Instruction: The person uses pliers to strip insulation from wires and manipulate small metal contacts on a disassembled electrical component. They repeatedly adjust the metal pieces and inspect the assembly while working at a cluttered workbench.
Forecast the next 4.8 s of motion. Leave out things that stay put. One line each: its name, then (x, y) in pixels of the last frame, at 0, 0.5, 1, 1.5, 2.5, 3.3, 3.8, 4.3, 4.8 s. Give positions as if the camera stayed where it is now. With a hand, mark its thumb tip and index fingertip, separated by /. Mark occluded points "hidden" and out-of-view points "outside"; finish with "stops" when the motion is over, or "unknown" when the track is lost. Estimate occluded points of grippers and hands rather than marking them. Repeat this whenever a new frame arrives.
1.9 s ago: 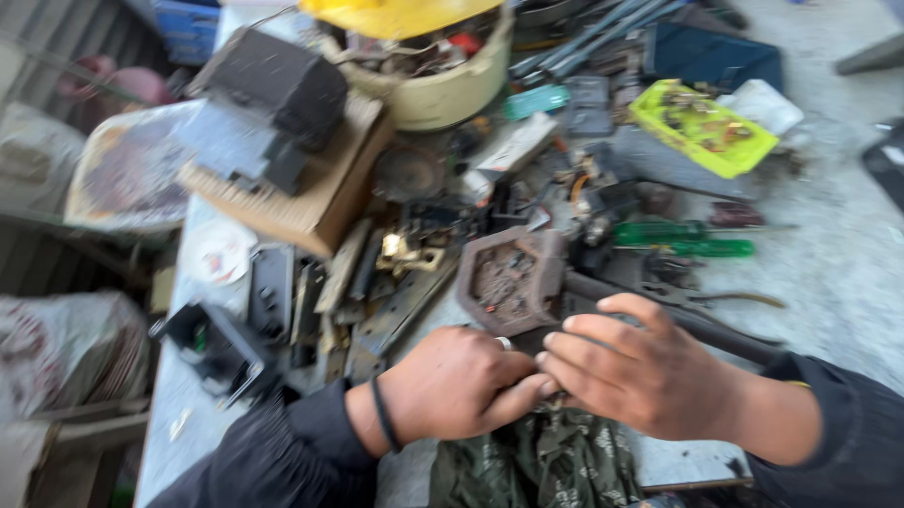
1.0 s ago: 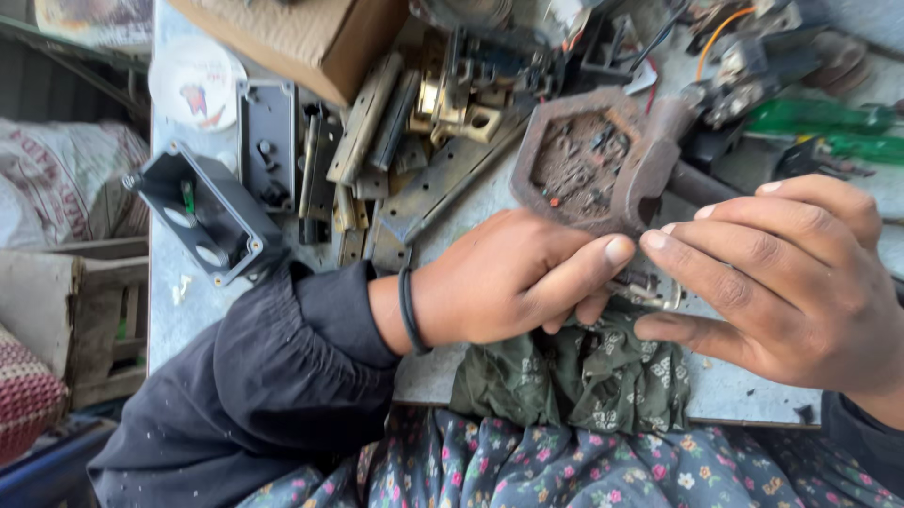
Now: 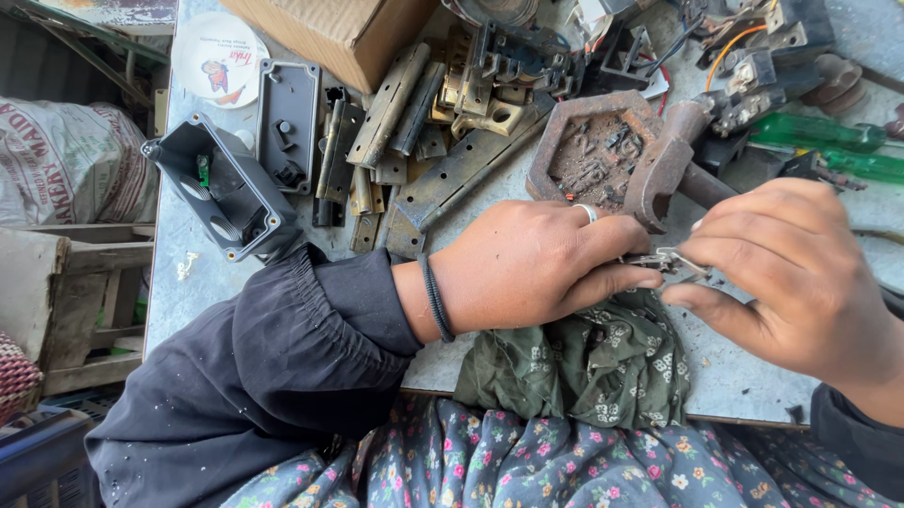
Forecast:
small metal contact assembly: (661, 261) (672, 277) (669, 273) (667, 271) (684, 263) (690, 250) (684, 250) (679, 253) (674, 261)
left hand: (643, 289)/(630, 248) (644, 282)/(621, 287) (648, 295)/(632, 270) (618, 296)/(626, 248) (639, 288)/(634, 268) (640, 293)/(650, 239) (638, 289)/(679, 238) (638, 258)/(657, 234) (640, 248)/(666, 245)
right hand: (667, 301)/(695, 251) (672, 308)/(695, 270) (671, 304)/(689, 266) (710, 285)/(651, 287) (690, 279)/(723, 258) (706, 262)/(709, 253) (724, 248)/(694, 264) (705, 268)/(684, 271) (696, 286)/(703, 266)

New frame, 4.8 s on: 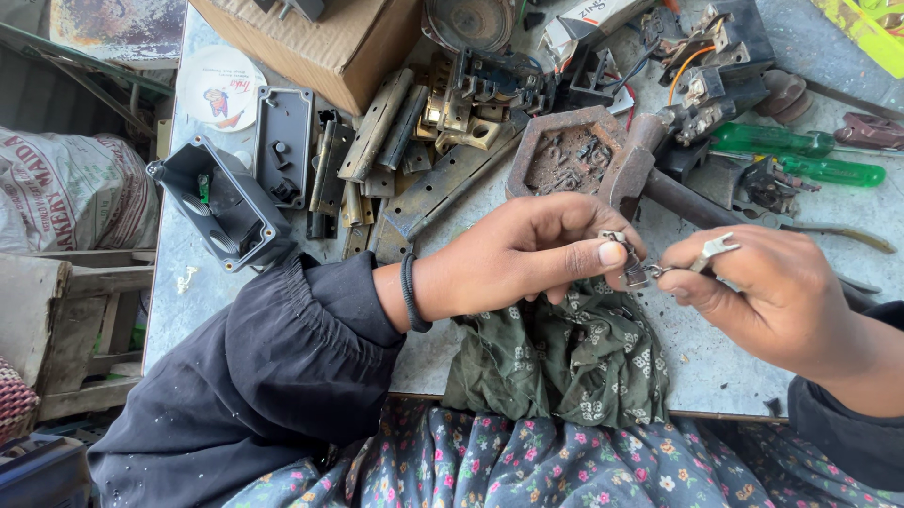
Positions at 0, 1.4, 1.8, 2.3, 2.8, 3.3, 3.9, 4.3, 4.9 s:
small metal contact assembly: (647, 264) (641, 252) (642, 253) (647, 263) (654, 244) (630, 258) (631, 271) (655, 270) (660, 269)
left hand: (611, 250)/(638, 248) (609, 253)/(625, 241) (604, 247)/(618, 243) (623, 267)/(641, 245) (643, 290)/(648, 218) (620, 287)/(633, 260) (607, 296)/(621, 254) (609, 278)/(645, 247) (604, 308)/(655, 294)
right hand: (671, 288)/(677, 269) (657, 272)/(651, 230) (680, 267)/(718, 223) (641, 295)/(663, 255) (649, 290)/(674, 260) (669, 284)/(670, 263) (672, 271)/(675, 255) (655, 280)/(647, 226) (653, 284)/(660, 247)

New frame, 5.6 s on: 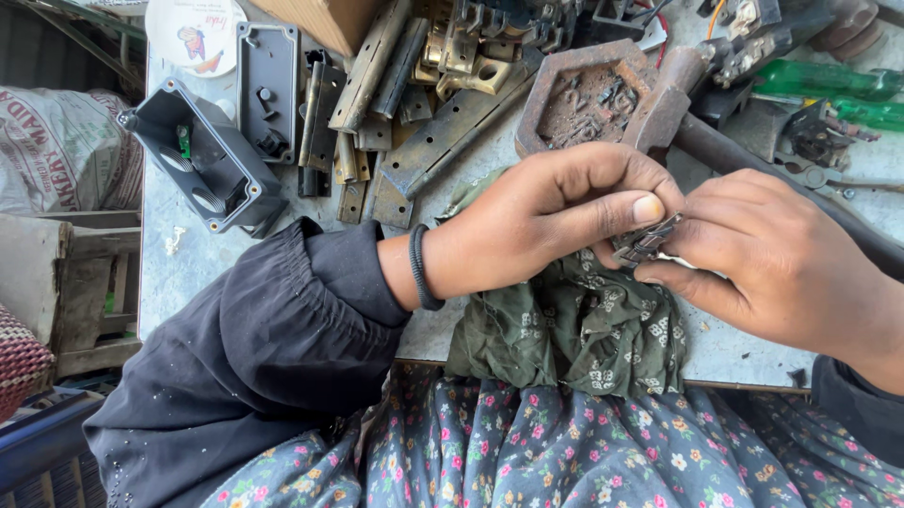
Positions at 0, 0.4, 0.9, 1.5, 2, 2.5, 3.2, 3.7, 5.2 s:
small metal contact assembly: (646, 241) (650, 224) (636, 245) (641, 264) (631, 263) (630, 278) (631, 293) (635, 285) (650, 215)
left hand: (643, 208)/(663, 214) (639, 189)/(669, 186) (638, 225)/(649, 217) (643, 249)/(644, 245) (642, 247)/(642, 238) (640, 255)/(610, 245) (648, 277)/(621, 262) (647, 269)/(623, 251) (634, 253)/(664, 150)
right hand: (654, 281)/(671, 247) (658, 257)/(681, 226) (640, 286)/(694, 180) (627, 303)/(676, 196) (619, 302)/(672, 203) (615, 312)/(659, 215) (610, 323)/(697, 272) (612, 314)/(671, 241) (654, 253)/(680, 219)

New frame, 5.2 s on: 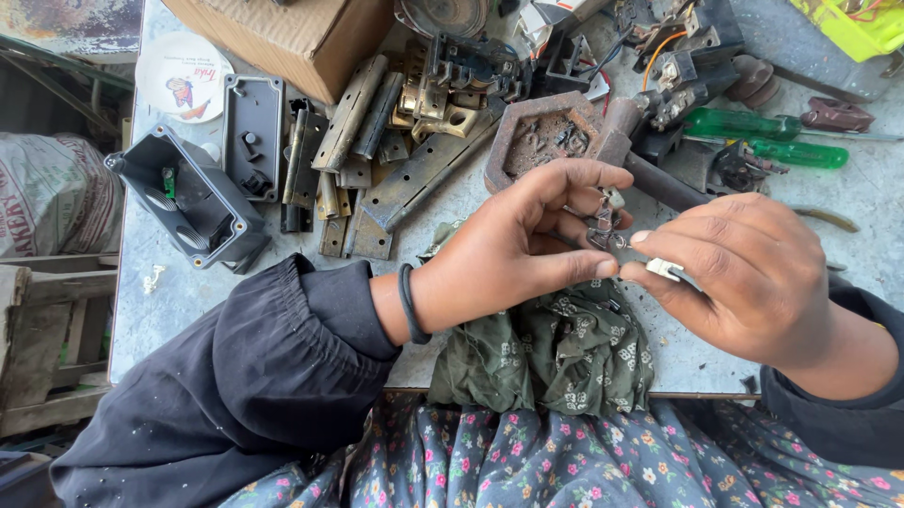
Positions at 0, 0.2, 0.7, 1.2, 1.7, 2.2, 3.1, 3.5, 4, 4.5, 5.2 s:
small metal contact assembly: (619, 237) (617, 241) (630, 250) (648, 244) (615, 253) (626, 248) (625, 252) (617, 240) (627, 249) (639, 249) (630, 257)
left hand: (607, 271)/(626, 181) (603, 272)/(626, 197) (590, 276)/(652, 189) (581, 264)/(648, 195) (581, 267)/(640, 178) (589, 261)/(590, 228) (626, 302)/(588, 268) (614, 265)/(600, 217) (604, 264)/(624, 221) (604, 269)/(637, 179) (612, 283)/(632, 210)
right hand: (624, 271)/(644, 240) (630, 274)/(645, 243) (636, 274)/(653, 248) (614, 307)/(639, 209) (627, 295)/(636, 231) (635, 295)/(647, 222) (632, 266)/(657, 241) (610, 317)/(656, 236) (619, 287)/(632, 204) (626, 280)/(641, 213) (624, 299)/(652, 197)

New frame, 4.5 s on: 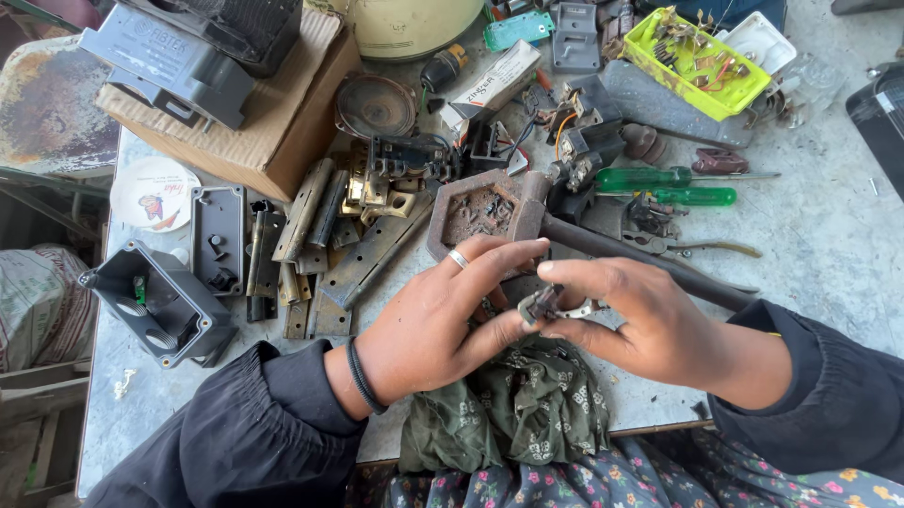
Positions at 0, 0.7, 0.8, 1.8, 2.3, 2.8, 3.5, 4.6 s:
small metal contact assembly: (554, 303) (548, 310) (548, 313) (526, 322) (569, 307) (564, 297) (551, 285) (475, 232)
left hand: (525, 326)/(538, 245) (534, 337)/(540, 271) (534, 333)/(540, 279) (528, 351)/(548, 312) (541, 349)/(554, 297) (539, 327)/(532, 333) (534, 339)/(517, 319) (449, 251)/(458, 231)
right hand: (555, 331)/(549, 272) (556, 349)/(554, 258) (554, 357)/(547, 270) (561, 347)/(548, 324) (590, 323)/(585, 263) (582, 323)/(585, 250) (564, 322)/(573, 287) (568, 278)/(568, 222)

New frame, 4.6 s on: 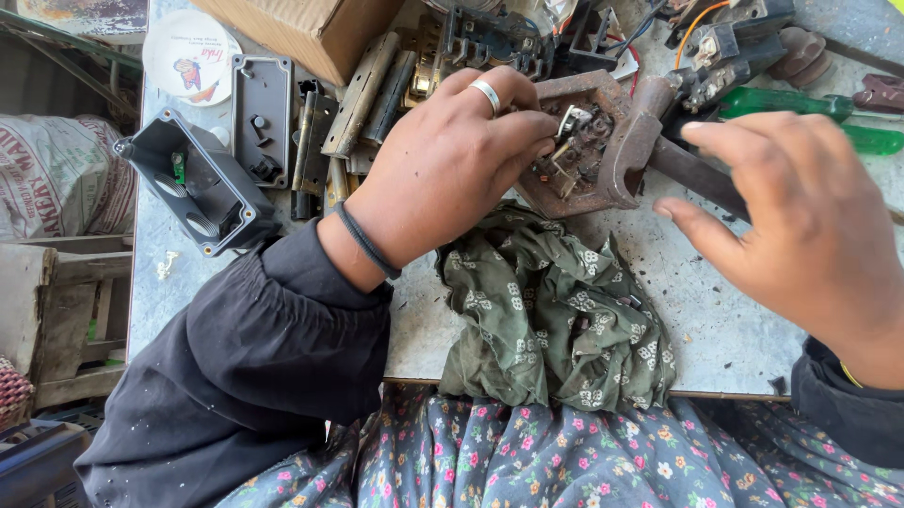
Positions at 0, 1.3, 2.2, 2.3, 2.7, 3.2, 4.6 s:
small metal contact assembly: (569, 137) (552, 106) (560, 112) (560, 112) (560, 112) (560, 112) (621, 189)
rusty claw hammer: (706, 179) (781, 74) (722, 77) (667, 116) (662, 139) (703, 145) (759, 139)
left hand: (537, 155)/(553, 130) (539, 214)/(560, 187) (513, 113)/(539, 35) (515, 116)/(539, 40) (510, 128)/(553, 41) (541, 140)/(566, 59) (602, 199)/(629, 152)
right hand: (671, 206)/(696, 132) (668, 128)/(679, 97) (664, 146)/(667, 95) (649, 161)/(649, 97) (673, 176)/(654, 140) (681, 178)/(674, 91) (641, 233)/(655, 206)

